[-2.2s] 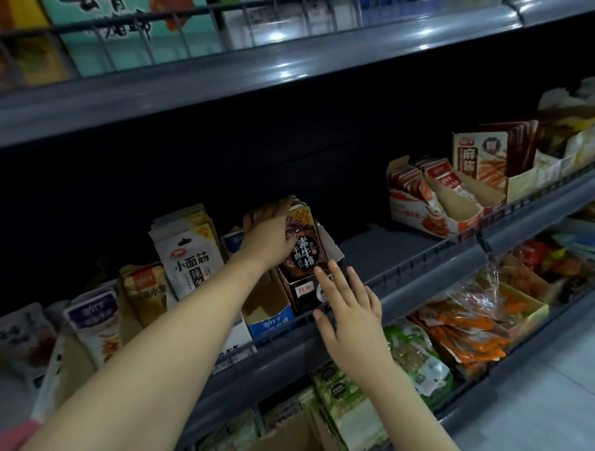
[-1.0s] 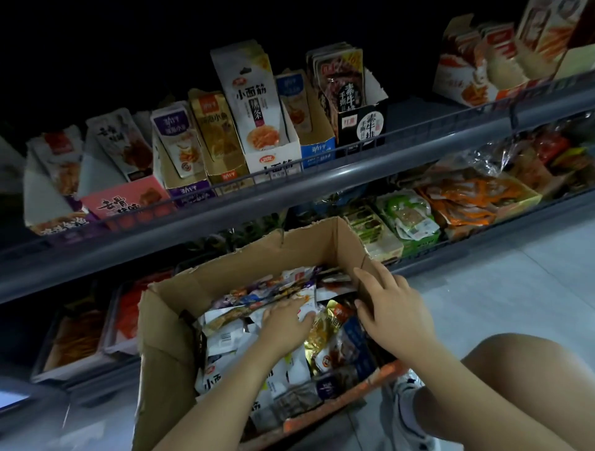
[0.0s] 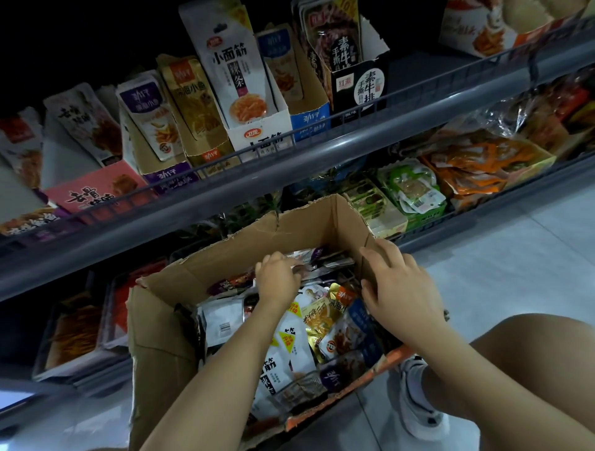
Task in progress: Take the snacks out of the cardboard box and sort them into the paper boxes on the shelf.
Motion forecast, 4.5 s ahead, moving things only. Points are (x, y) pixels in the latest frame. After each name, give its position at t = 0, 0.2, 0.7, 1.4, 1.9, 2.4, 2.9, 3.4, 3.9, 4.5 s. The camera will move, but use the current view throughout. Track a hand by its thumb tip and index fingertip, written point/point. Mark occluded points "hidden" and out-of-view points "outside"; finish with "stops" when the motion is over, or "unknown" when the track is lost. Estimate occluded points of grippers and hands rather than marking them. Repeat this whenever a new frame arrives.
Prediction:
large white spicy gluten strip packet: hidden hidden hidden hidden (249, 320) (255, 259) (251, 271) (249, 263) (246, 267) (221, 268)
small purple and white fish snack packet: hidden hidden hidden (275, 300) (263, 279) (295, 239) (289, 251) (291, 249) (277, 255) (266, 257)
small purple and white fish snack packet: hidden hidden hidden hidden hidden (264, 337) (254, 347) (248, 344) (263, 344) (238, 351)
left hand: (300, 267)/(299, 257) (303, 263)/(306, 264) (289, 258)/(284, 259) (259, 298)/(257, 292) (234, 259)/(245, 255) (247, 277)/(265, 274) (264, 297)/(260, 275) (261, 275)/(234, 259) (272, 290)/(258, 261) (256, 290)/(196, 233)
right hand: (361, 278)/(362, 245) (361, 277)/(362, 244) (359, 275)/(361, 241) (262, 323)/(264, 291) (270, 299)/(281, 302) (281, 266)/(282, 249) (274, 272)/(275, 262) (275, 271)/(276, 254) (268, 274)/(275, 247) (258, 268)/(267, 241)

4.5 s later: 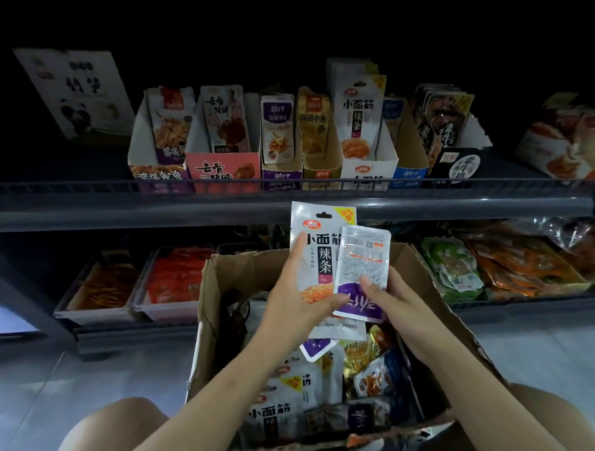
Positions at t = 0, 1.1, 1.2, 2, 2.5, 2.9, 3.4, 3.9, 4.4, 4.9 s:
large white spicy gluten strip packet: (322, 268) (341, 178) (346, 172) (344, 136) (410, 126) (374, 205) (354, 244) (360, 250) (344, 256) (361, 224)
small purple and white fish snack packet: (362, 272) (329, 234) (333, 234) (336, 229) (322, 239) (319, 240) (313, 234) (311, 241) (311, 235) (310, 229)
small purple and white fish snack packet: (317, 348) (316, 297) (318, 295) (321, 294) (305, 299) (308, 297) (309, 303) (307, 301) (302, 305) (311, 294)
gold fish snack packet: hidden (365, 240) (370, 237) (373, 226) (357, 243) hidden hidden hidden hidden hidden
purple and white squid snack packet with red logo: hidden (281, 241) (282, 236) (289, 229) (284, 238) (286, 240) (289, 244) (284, 244) stops
left hand: (350, 298)/(307, 231) (311, 266)/(273, 211) (313, 265)/(273, 210) (317, 263)/(288, 223) (311, 266)/(287, 236) (314, 265)/(296, 244) (314, 265)/(298, 248) (313, 265)/(294, 244) (316, 268)/(298, 247) (316, 264)/(300, 241)
right hand: (362, 278)/(358, 260) (378, 169)/(375, 159) (382, 163)/(376, 155) (395, 104)/(389, 91) (473, 109)/(473, 101) (417, 164)/(411, 163) (380, 185)/(390, 186) (366, 192)/(375, 173) (339, 199)/(361, 178) (359, 213)/(358, 187)

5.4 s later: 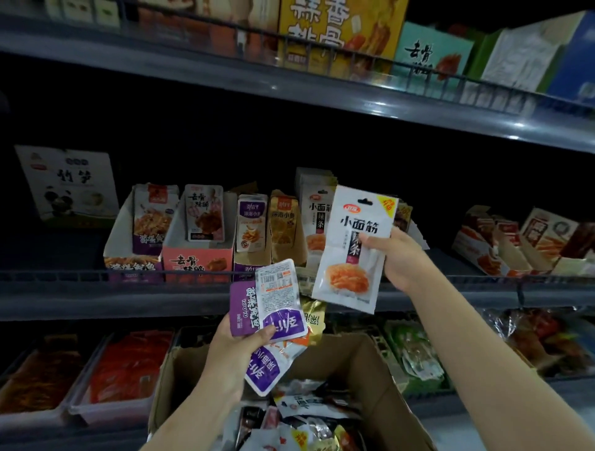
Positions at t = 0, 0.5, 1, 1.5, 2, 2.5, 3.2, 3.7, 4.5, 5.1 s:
large white spicy gluten strip packet: (354, 249) (332, 216) (329, 222) (325, 224) stops
small purple and white fish snack packet: (280, 300) (281, 279) (275, 273) (273, 271) (277, 276) (285, 276) (272, 281) (290, 285) (286, 312) (299, 303)
small purple and white fish snack packet: (273, 362) (274, 337) (269, 328) (267, 326) (271, 333) (255, 349) (256, 353) (256, 345) (261, 330) (270, 303)
gold fish snack packet: (312, 321) (311, 288) (305, 276) (303, 276) (307, 292) (288, 321) (273, 330) (258, 275) (240, 276) (253, 315)
purple and white squid snack packet with red logo: (247, 308) (249, 283) (243, 276) (242, 276) (245, 281) (233, 291) (221, 288) (222, 287) (194, 286) (220, 301)
left hand: (277, 329)/(262, 309) (278, 306)/(261, 283) (271, 296)/(254, 278) (269, 294)/(254, 277) (273, 300)/(258, 280) (263, 311)/(261, 302) (260, 314)/(250, 300) (254, 310)/(245, 302) (228, 300)/(215, 287) (244, 321)/(241, 307)
right hand: (356, 238)/(354, 227) (334, 203)/(338, 197) (334, 221)/(338, 218) (333, 220)/(344, 210) (285, 261)/(298, 248) (280, 282)/(290, 264) (275, 291)/(288, 285) (296, 299)/(290, 301) (294, 323)/(291, 326) (309, 312)/(306, 313)

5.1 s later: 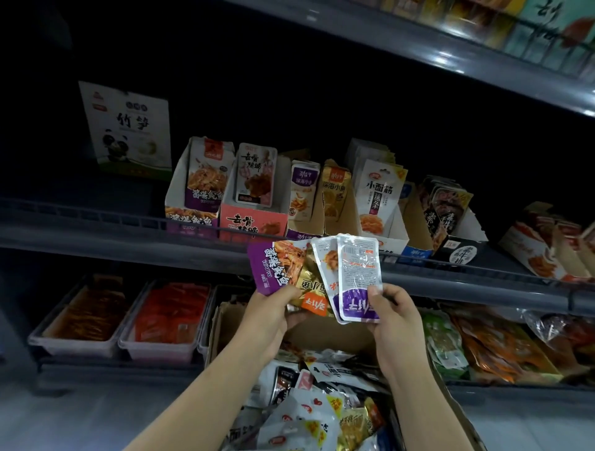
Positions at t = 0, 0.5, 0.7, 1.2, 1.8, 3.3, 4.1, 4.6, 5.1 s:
small purple and white fish snack packet: (360, 278) (342, 283) (335, 285) (350, 274) (304, 273) (326, 267) (307, 196) (303, 195) (302, 192)
small purple and white fish snack packet: (328, 274) (313, 279) (307, 281) (306, 287) (298, 285) (325, 264) (305, 194) (301, 193) (300, 190)
gold fish snack packet: (311, 284) (300, 285) (288, 286) (277, 295) (277, 291) (284, 252) (258, 225) (252, 221) (261, 225)
purple and white squid snack packet with red logo: (279, 265) (277, 260) (271, 263) (256, 270) (252, 270) (248, 251) (218, 218) (212, 216) (223, 219)
left hand: (301, 288)/(299, 274) (312, 282)/(305, 264) (307, 284)/(292, 266) (298, 291)/(279, 278) (301, 289)/(286, 271) (293, 273)/(280, 259) (263, 235)/(248, 223) (255, 231)/(238, 216) (263, 235)/(249, 220)
right hand: (369, 288)/(366, 289) (352, 291)/(351, 294) (345, 294)/(344, 298) (358, 282)/(360, 286) (308, 296)/(305, 286) (335, 263)/(339, 253) (306, 191)/(306, 167) (309, 189)/(303, 159) (306, 179)/(303, 173)

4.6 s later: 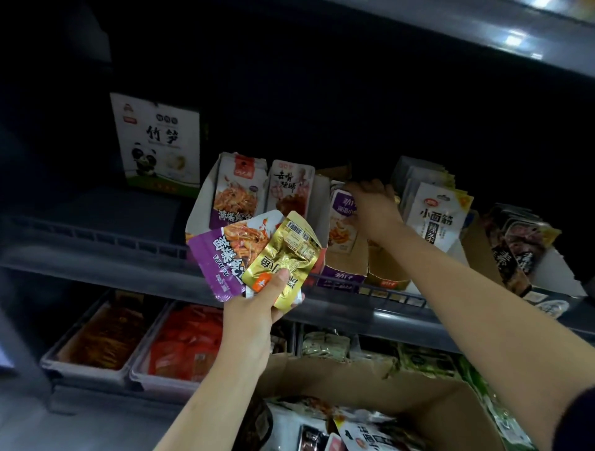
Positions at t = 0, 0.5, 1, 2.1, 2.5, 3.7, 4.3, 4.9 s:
gold fish snack packet: (284, 259) (294, 264) (351, 292) (351, 288) (356, 311) (381, 225) (379, 220) (378, 220)
blue and white fish snack packet: hidden hidden (312, 326) (327, 362) (332, 376) (293, 308) stops
purple and white squid snack packet with red logo: (236, 251) (249, 255) (298, 271) (306, 286) (308, 299) (325, 295) stops
left hand: (286, 272)/(267, 252) (295, 278)/(279, 256) (308, 281)/(316, 279) (322, 306)/(346, 294) (330, 321)/(342, 316) (314, 290)/(308, 280) stops
right hand: (349, 215)/(344, 180) (349, 206)/(345, 198) (363, 273)/(369, 265) (352, 326)/(337, 299) (350, 317)/(378, 266) (389, 215)/(388, 197) (392, 206)/(388, 198) (393, 212)/(393, 186)

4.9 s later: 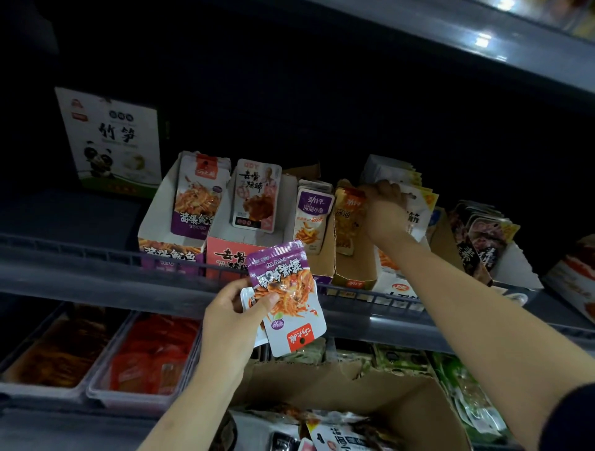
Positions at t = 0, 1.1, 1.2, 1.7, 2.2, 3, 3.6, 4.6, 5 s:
blue and white fish snack packet: (252, 312) (359, 307) (365, 306) (351, 320) (414, 372) (475, 231) (436, 238) (477, 232) (477, 232)
purple and white squid snack packet with red logo: (285, 299) (276, 311) (279, 312) (290, 336) (348, 369) (400, 279) (404, 274) (415, 289) (405, 325)
left hand: (275, 293)/(268, 284) (261, 303)/(253, 287) (265, 305)/(264, 294) (289, 309)/(296, 314) (375, 379)/(358, 343) (411, 269)/(399, 261) (413, 261)/(403, 254) (423, 288)/(415, 273) (423, 329)/(399, 298)
right hand: (361, 211)/(361, 185) (392, 267)/(388, 256) (397, 266)/(396, 256) (375, 263)/(369, 262) (417, 319)/(413, 305) (483, 203)/(475, 189) (440, 216)/(434, 210) (459, 231)/(458, 228) (424, 303)/(419, 291)

